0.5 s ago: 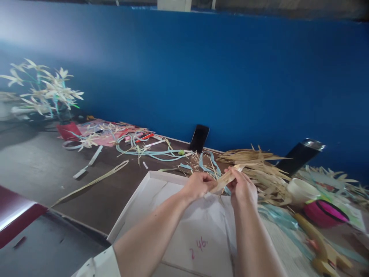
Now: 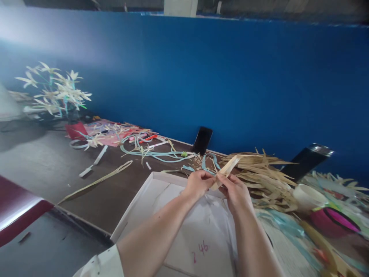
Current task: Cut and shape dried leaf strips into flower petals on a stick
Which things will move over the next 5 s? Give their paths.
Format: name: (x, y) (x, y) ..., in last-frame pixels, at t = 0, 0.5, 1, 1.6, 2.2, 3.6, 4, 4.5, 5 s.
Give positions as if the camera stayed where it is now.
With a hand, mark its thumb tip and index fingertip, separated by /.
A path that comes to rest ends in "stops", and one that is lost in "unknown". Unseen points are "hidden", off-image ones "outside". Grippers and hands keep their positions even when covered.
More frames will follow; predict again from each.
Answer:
dried tan leaf strip: (227, 169) (225, 167) (223, 167) (223, 167) (224, 166) (228, 167) (229, 167) (229, 168) (239, 171)
left hand: (218, 178)/(214, 181) (216, 176)/(211, 181) (214, 177)/(213, 178) (212, 177)/(212, 178) (215, 179)/(214, 183) (221, 184)/(223, 181) (220, 186)/(222, 184) (220, 187)/(223, 182) (222, 191)/(230, 183)
right hand: (219, 173)/(219, 174) (218, 174)/(217, 175) (217, 175)/(215, 174) (216, 174)/(214, 176) (218, 174)/(215, 176) (224, 174)/(221, 177) (224, 175)/(220, 175) (221, 173)/(219, 176) (234, 172)/(230, 172)

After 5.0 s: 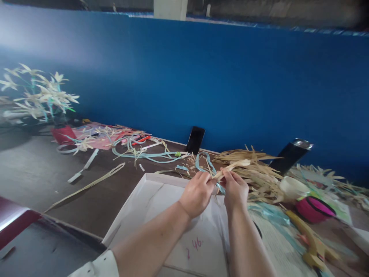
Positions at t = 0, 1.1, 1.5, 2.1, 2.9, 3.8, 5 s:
dried tan leaf strip: (228, 168) (222, 167) (217, 162) (220, 164) (218, 164) (215, 163) (211, 161)
left hand: (213, 187)/(220, 180) (214, 182)/(208, 185) (209, 178)/(206, 182) (213, 178)/(210, 182) (213, 179)/(208, 183) (211, 178)/(207, 182) (208, 174)/(206, 178)
right hand: (224, 169)/(221, 169) (219, 168)/(216, 169) (217, 167)/(212, 169) (211, 171)/(214, 174) (213, 170)/(215, 172) (210, 171)/(212, 175) (210, 172)/(208, 173)

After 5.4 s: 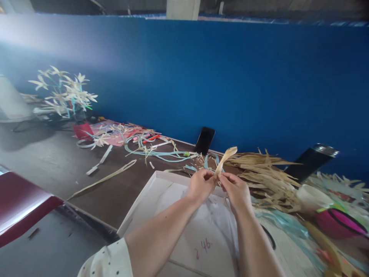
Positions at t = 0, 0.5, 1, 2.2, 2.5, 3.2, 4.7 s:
dried tan leaf strip: (222, 162) (222, 163) (222, 163) (227, 161) (233, 162) (238, 164) (233, 158)
left hand: (217, 175)/(215, 179) (216, 175)/(215, 178) (215, 176)/(215, 180) (220, 182)/(222, 181) (217, 175)/(218, 178) (227, 179)/(219, 177) (223, 179)/(224, 181)
right hand: (220, 174)/(218, 174) (219, 174)/(217, 173) (217, 173)/(216, 175) (224, 171)/(220, 176) (230, 170)/(226, 173) (236, 170)/(230, 169) (228, 173)/(225, 167)

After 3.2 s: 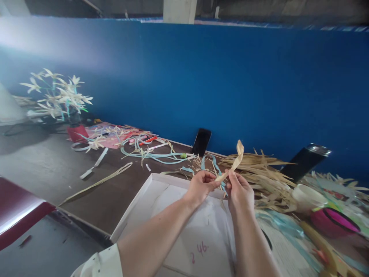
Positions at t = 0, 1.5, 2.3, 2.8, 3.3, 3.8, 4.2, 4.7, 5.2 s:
dried tan leaf strip: (234, 165) (228, 159) (222, 161) (215, 163) (217, 164) (213, 163) (207, 159) (189, 145) (191, 146)
black-handled scissors: (268, 239) (268, 239) (268, 239) (268, 239) (268, 239) (251, 228) (267, 212) (199, 171) (194, 179)
left hand: (223, 181)/(215, 178) (219, 181)/(220, 183) (219, 181)/(215, 183) (214, 179)/(212, 182) (216, 179)/(214, 181) (216, 177)/(213, 180) (212, 173)/(210, 174) (195, 158)/(195, 159) (197, 158)/(196, 159)
right hand: (232, 171)/(226, 171) (223, 175)/(221, 168) (218, 174)/(219, 176) (219, 173)/(218, 175) (260, 227)/(258, 226) (266, 238)/(257, 228) (282, 222)/(274, 206) (207, 173)/(206, 169) (205, 184)/(202, 179)

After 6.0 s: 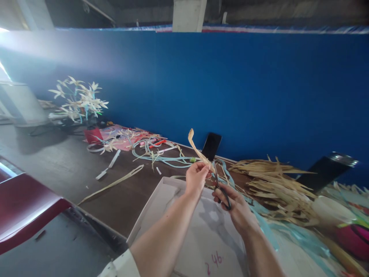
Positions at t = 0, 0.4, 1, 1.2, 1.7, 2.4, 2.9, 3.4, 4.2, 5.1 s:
dried tan leaf strip: (199, 152) (198, 153) (197, 153) (197, 153) (200, 152) (204, 153) (204, 156) (205, 157) (209, 158) (209, 157)
left hand: (210, 164)/(208, 166) (210, 164)/(208, 166) (210, 163)/(208, 166) (210, 163)/(207, 166) (209, 164)/(208, 165) (211, 169)/(215, 166) (210, 170)/(214, 170) (210, 170)/(213, 169) (215, 174)/(218, 171) (214, 169)/(212, 172)
right hand: (218, 191)/(214, 183) (217, 189)/(213, 184) (216, 189)/(211, 190) (216, 189)/(212, 193) (214, 190)/(211, 191) (216, 192)/(213, 189) (215, 193)/(212, 187) (214, 194)/(212, 189) (215, 191)/(212, 185) (215, 190)/(212, 186)

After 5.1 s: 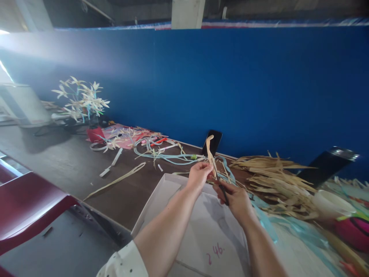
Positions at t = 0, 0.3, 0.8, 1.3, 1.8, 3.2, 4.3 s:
dried tan leaf strip: (209, 154) (213, 154) (217, 157) (219, 158) (219, 157) (222, 157) (222, 158)
left hand: (215, 165)/(213, 168) (215, 166)/(214, 171) (218, 170)/(215, 173) stops
right hand: (215, 185)/(213, 181) (218, 186)/(214, 182) (218, 186)/(216, 184) (219, 185)/(219, 187) stops

